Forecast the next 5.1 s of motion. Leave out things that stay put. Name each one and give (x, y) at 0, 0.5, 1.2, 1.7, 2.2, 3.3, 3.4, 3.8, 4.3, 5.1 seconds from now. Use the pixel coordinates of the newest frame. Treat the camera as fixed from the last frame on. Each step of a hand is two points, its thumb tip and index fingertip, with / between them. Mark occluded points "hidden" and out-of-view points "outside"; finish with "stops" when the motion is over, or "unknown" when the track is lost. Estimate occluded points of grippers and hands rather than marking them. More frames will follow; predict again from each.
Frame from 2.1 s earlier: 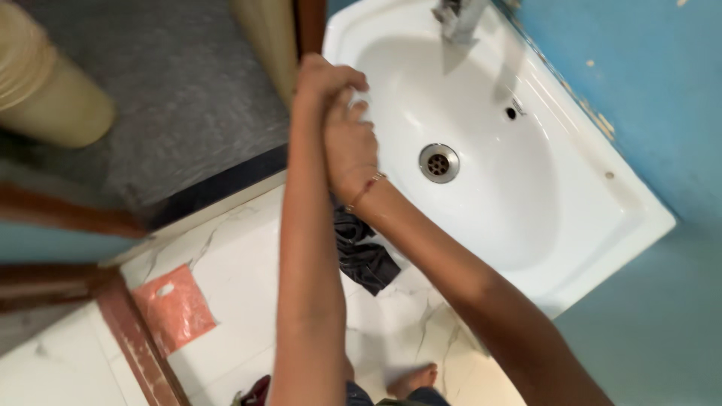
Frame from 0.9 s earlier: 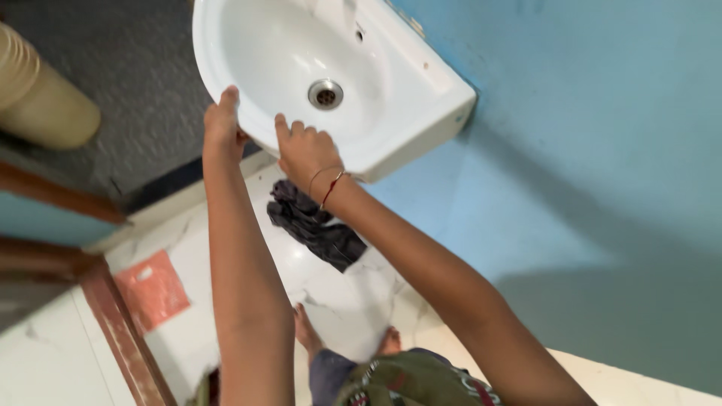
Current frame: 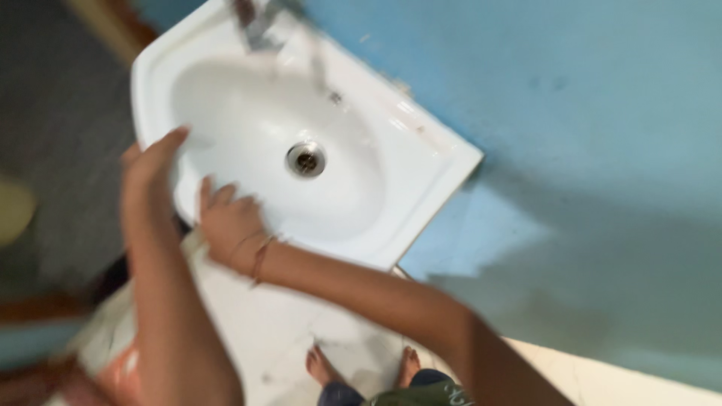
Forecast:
left hand: (185, 132)/(174, 137) (195, 125)/(181, 122) (220, 161)/(191, 163) (233, 163)/(210, 169) (245, 121)/(230, 127) (250, 159)/(211, 176) (247, 156)/(205, 168) (236, 115)/(203, 106) (228, 122)/(159, 85) (248, 165)/(154, 157)
right hand: (213, 247)/(211, 180) (174, 198)/(176, 151) (301, 235)/(307, 206) (260, 234)/(265, 190) (215, 170)/(226, 124) (337, 233)/(344, 207) (324, 234)/(332, 209) (253, 224)/(261, 191) (242, 222)/(247, 176) (329, 239)/(324, 212)

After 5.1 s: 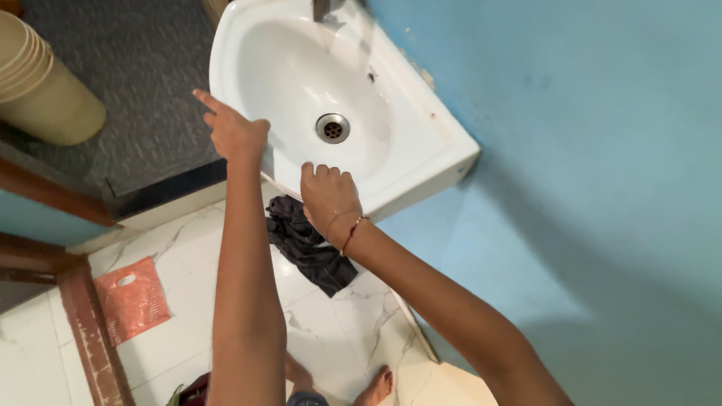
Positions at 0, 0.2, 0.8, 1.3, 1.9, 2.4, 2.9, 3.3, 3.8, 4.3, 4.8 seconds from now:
left hand: (265, 127)/(190, 93) (278, 107)/(216, 73) (286, 74)/(240, 14) (271, 106)/(223, 61) (280, 108)/(219, 70) (292, 72)/(240, 23) (285, 111)/(244, 57) (260, 123)/(219, 87) (264, 121)/(205, 73) (285, 81)/(235, 22) (277, 103)/(234, 68)
right hand: (312, 206)/(314, 180) (295, 185)/(303, 161) (252, 150)/(272, 112) (303, 202)/(298, 153) (310, 212)/(315, 171) (255, 172)/(268, 132) (291, 191)/(292, 136) (313, 198)/(326, 174) (281, 198)/(291, 165) (261, 170)/(281, 139) (267, 166)/(286, 121)

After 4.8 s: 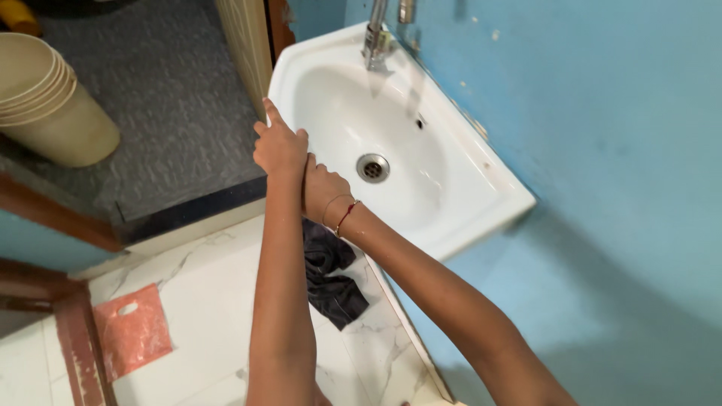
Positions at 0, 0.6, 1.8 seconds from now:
left hand: (301, 135)/(261, 100) (312, 150)/(267, 114) (301, 129)/(251, 71)
right hand: (293, 198)/(312, 154) (364, 229)/(378, 206) (279, 210)/(285, 160)

